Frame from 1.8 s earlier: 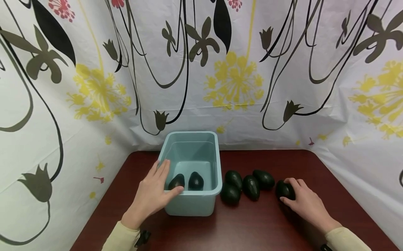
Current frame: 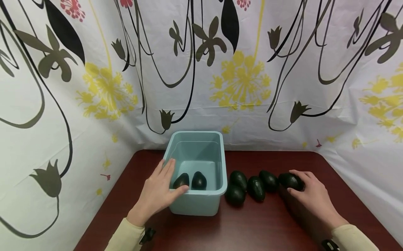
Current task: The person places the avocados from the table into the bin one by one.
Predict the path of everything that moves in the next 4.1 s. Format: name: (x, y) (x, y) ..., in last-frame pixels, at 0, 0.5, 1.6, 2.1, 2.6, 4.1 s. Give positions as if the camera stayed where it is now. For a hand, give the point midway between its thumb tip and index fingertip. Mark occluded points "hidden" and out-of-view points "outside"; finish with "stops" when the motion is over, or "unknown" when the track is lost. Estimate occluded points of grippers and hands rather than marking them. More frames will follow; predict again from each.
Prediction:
dark green avocado: (291, 182) (287, 179) (269, 171) (260, 167) (250, 163) (226, 163)
right hand: (293, 180) (289, 178) (273, 170) (264, 167) (255, 162) (232, 162)

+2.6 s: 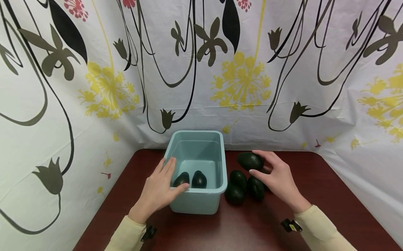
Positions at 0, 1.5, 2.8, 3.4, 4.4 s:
dark green avocado: (251, 162) (227, 161) (217, 163) (213, 165) (212, 167)
right hand: (255, 161) (233, 161) (223, 163) (219, 164) (217, 166)

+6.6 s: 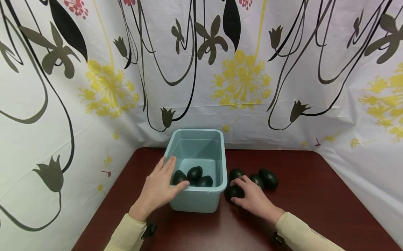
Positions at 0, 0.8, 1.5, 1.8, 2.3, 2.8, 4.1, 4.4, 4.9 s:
dark green avocado: (235, 193) (233, 193) (232, 193) (233, 194) (237, 190) (239, 184) (239, 172) (239, 169) (239, 166)
right hand: (235, 192) (233, 193) (233, 193) (234, 193) (237, 189) (239, 184) (242, 171) (242, 169) (243, 166)

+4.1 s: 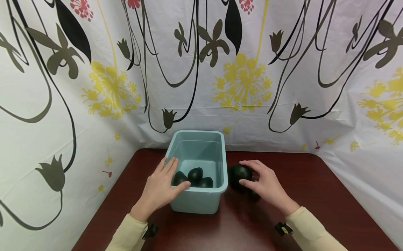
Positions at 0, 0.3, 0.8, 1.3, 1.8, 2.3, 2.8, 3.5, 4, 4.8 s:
dark green avocado: (240, 173) (240, 170) (240, 167) (238, 158) (229, 154) (222, 154) (215, 157) (211, 172) (201, 164) (201, 164)
right hand: (243, 172) (243, 170) (243, 167) (242, 159) (232, 155) (225, 155) (216, 157) (213, 159) (220, 157) (238, 163)

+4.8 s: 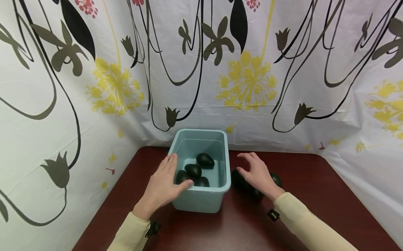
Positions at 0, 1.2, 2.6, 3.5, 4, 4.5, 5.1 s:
dark green avocado: (240, 180) (239, 178) (237, 176) (239, 171) (240, 169) (242, 167) (243, 159)
right hand: (241, 162) (240, 178) (238, 174) (240, 170) (241, 168) (244, 165) (244, 157)

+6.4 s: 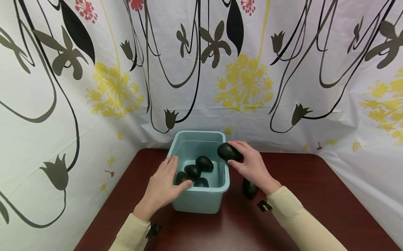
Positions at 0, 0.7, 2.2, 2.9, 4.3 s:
dark green avocado: (230, 153) (220, 155) (208, 173) stops
right hand: (232, 152) (221, 154) (222, 157) (245, 165) (250, 182)

